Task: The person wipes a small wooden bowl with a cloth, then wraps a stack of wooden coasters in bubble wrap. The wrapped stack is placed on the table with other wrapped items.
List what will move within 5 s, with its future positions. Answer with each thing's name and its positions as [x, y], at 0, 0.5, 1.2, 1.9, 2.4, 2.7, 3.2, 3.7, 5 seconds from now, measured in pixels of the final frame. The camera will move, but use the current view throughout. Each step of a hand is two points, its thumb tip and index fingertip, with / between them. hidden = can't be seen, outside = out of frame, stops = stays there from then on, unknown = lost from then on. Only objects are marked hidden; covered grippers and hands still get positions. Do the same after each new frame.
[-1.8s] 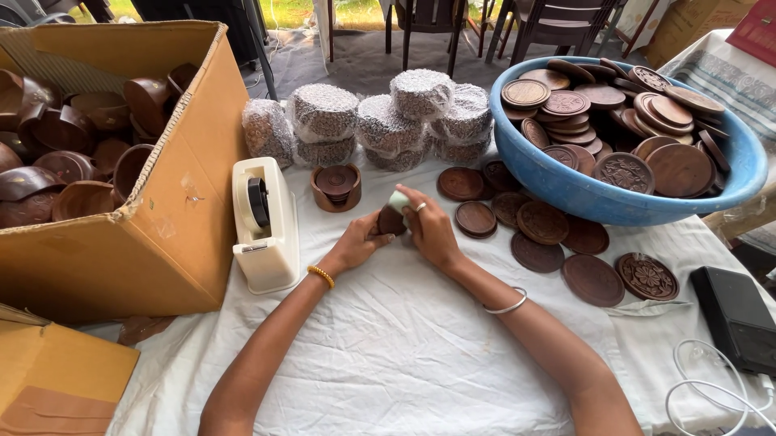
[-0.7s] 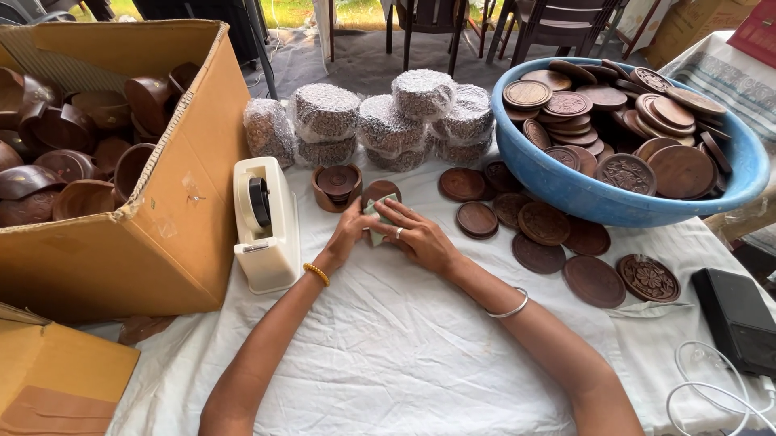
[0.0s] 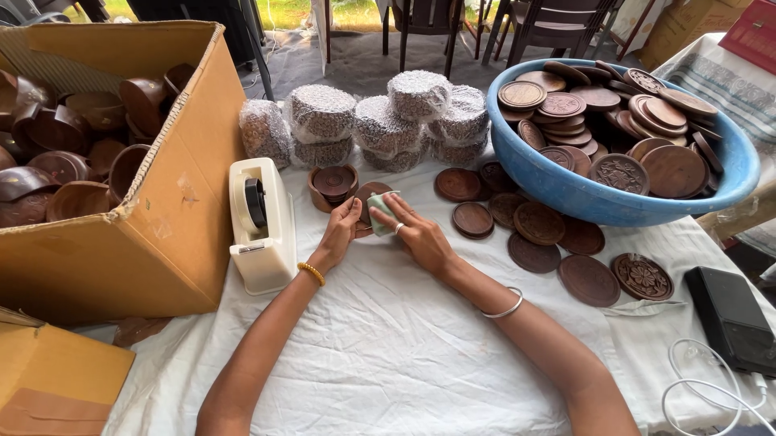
round dark wooden coaster: [373, 201] [381, 202] [367, 197] [330, 179] [332, 177] stops
small light green cloth: [382, 214] [379, 221] [397, 212] [389, 219] [389, 219] [428, 170] [487, 184] stops
left hand: [356, 199]/[373, 200] [360, 199]/[379, 207] [366, 198]/[366, 191] [330, 196]/[335, 175] [332, 201]/[336, 175] [333, 204]/[337, 175] [340, 207]/[343, 181] [343, 206]/[347, 179] [512, 316]/[534, 295]
right hand: [402, 225]/[372, 208] [389, 238]/[364, 222] [411, 214]/[399, 189] [399, 221]/[387, 200] [401, 217]/[387, 197] [431, 174]/[433, 163] [450, 257]/[460, 224] outside/[669, 414] outside

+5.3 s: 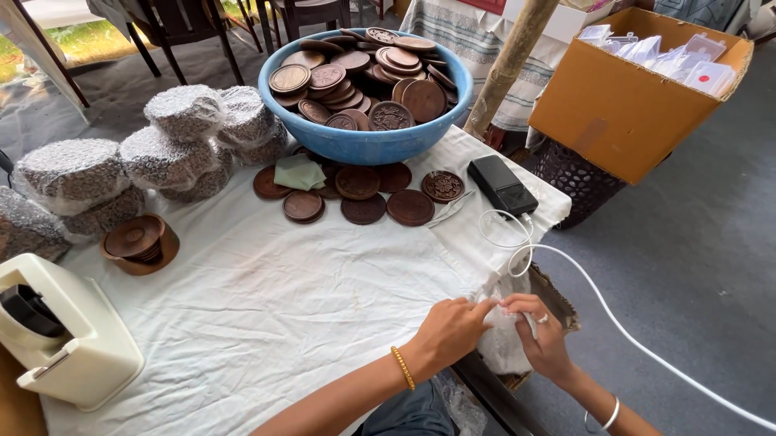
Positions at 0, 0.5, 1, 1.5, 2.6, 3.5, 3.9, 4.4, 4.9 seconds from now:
clear bubble wrap sheet: [503, 327] [485, 309] [406, 258] [227, 227] [154, 215] [144, 194] [170, 190] [196, 230] [203, 226]
left hand: [488, 337]/[489, 298] [479, 278]/[475, 269] [296, 173]/[292, 160] [94, 158]/[96, 157] [67, 175]/[46, 166] [60, 196]/[6, 185] [106, 187]/[100, 190] [163, 212]/[129, 187] [160, 198]/[147, 191]
right hand: [514, 316]/[509, 310] [476, 336]/[491, 301] [513, 338]/[509, 305] [510, 332]/[512, 327] [330, 319]/[312, 281] [185, 154]/[191, 154] [203, 136]/[218, 122] [163, 190]/[163, 176] [174, 159]/[177, 147]

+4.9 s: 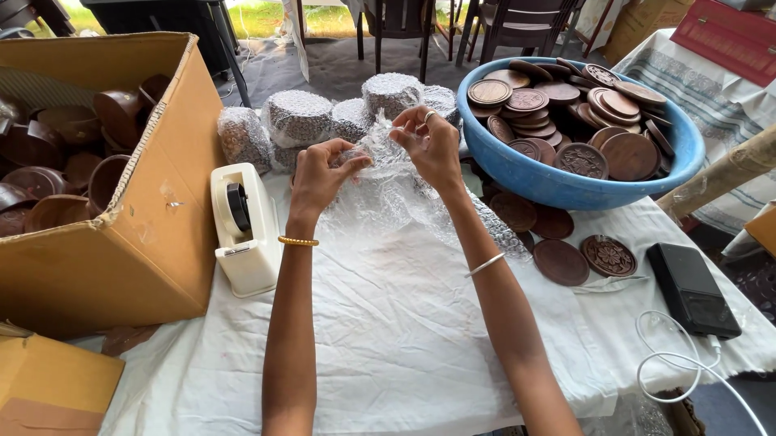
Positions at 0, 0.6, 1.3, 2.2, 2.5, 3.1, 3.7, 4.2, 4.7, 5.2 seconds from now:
clear bubble wrap sheet: [388, 196] [388, 198] [392, 195] [395, 200] [395, 201] [400, 209] stops
left hand: [370, 162]/[360, 152] [373, 171]/[363, 153] [362, 133]/[369, 147] [381, 134]/[376, 132] [380, 138]/[378, 134] [374, 140]/[370, 148] [377, 142]/[375, 148] [367, 130]/[360, 140] [359, 136]/[363, 144] [359, 134]/[360, 148]
right hand: [390, 135]/[396, 125] [388, 133]/[392, 128] [390, 132]/[396, 128] [383, 143]/[387, 133] [382, 145]/[387, 134] [374, 163]/[375, 153] [392, 194]/[390, 181] [376, 170]/[375, 130] [384, 145]/[378, 139] [380, 173]/[372, 165]

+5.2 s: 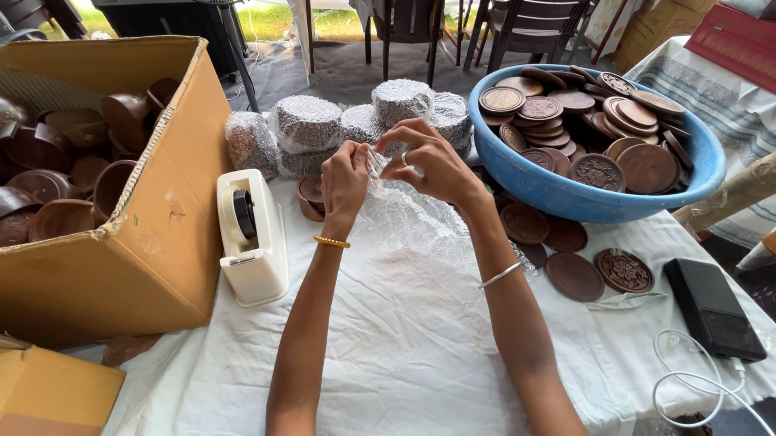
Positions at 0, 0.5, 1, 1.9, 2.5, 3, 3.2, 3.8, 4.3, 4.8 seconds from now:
clear bubble wrap sheet: [410, 216] [408, 225] [401, 212] [392, 212] [384, 207] [391, 232] [393, 238] [385, 240] [387, 242] [381, 239]
left hand: [365, 143]/[366, 156] [365, 144]/[361, 153] [387, 170]/[365, 144] [370, 144]/[369, 162] [346, 159]/[338, 175] [398, 151]/[386, 133] [408, 167]/[402, 180] [386, 181]/[376, 170] [373, 160]/[366, 153] [353, 151]/[346, 146]
right hand: [386, 183]/[379, 175] [390, 215]/[384, 209] [390, 163]/[403, 148] [381, 166]/[379, 158] [438, 104]/[436, 108] [421, 117]/[420, 115] [428, 113]/[426, 114] [447, 118]/[438, 110] [390, 182]/[418, 183] [393, 160]/[394, 159]

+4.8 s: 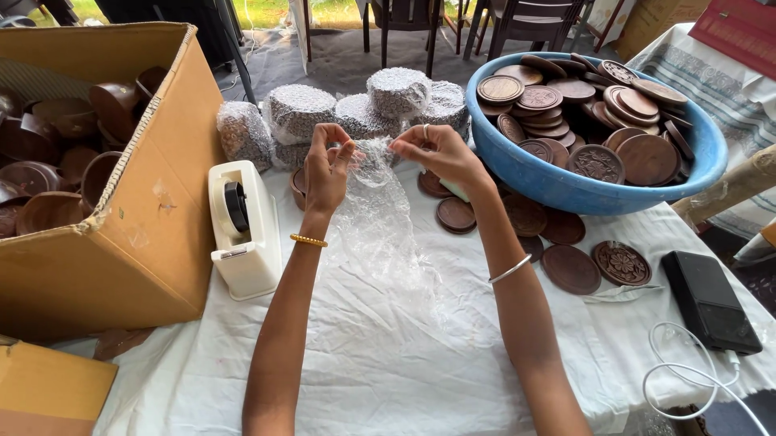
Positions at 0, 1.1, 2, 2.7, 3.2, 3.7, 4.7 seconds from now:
clear bubble wrap sheet: [382, 230] [382, 232] [393, 239] [394, 239] [389, 242] [392, 245] [397, 243]
left hand: [354, 141]/[346, 136] [374, 154]/[363, 134] [373, 142]/[377, 140] [376, 146]/[383, 134] [383, 147]/[382, 145] [378, 146]/[374, 150] [380, 141]/[398, 157]
right hand: [394, 150]/[395, 149] [398, 151]/[400, 147] [398, 170]/[403, 175] [398, 153]/[399, 144] [390, 154]/[395, 128] [388, 173]/[386, 165] [406, 157]/[409, 147]

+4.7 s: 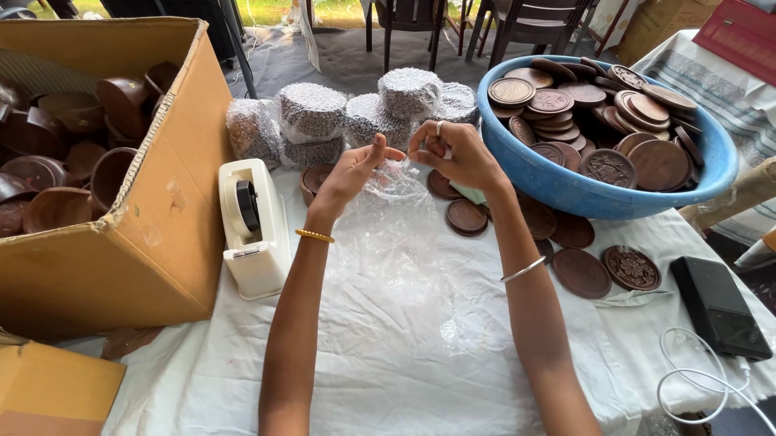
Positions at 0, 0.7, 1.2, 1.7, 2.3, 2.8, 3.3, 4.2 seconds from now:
clear bubble wrap sheet: [400, 245] [399, 245] [393, 251] [396, 247] [397, 248] [380, 232] [371, 225] [379, 168]
left hand: [384, 142]/[401, 158] [391, 152]/[390, 150] [389, 151]/[386, 151] [387, 150]/[385, 151] [375, 152]/[377, 152] [361, 140]/[361, 143] [302, 124]/[311, 127] [285, 126]/[290, 130]
right hand: [410, 158]/[413, 147] [396, 161]/[396, 153] [395, 188]/[388, 180] [392, 178]/[389, 159] [396, 206]/[392, 203] [424, 127]/[434, 130] [408, 132]/[419, 142] [469, 114]/[473, 78]

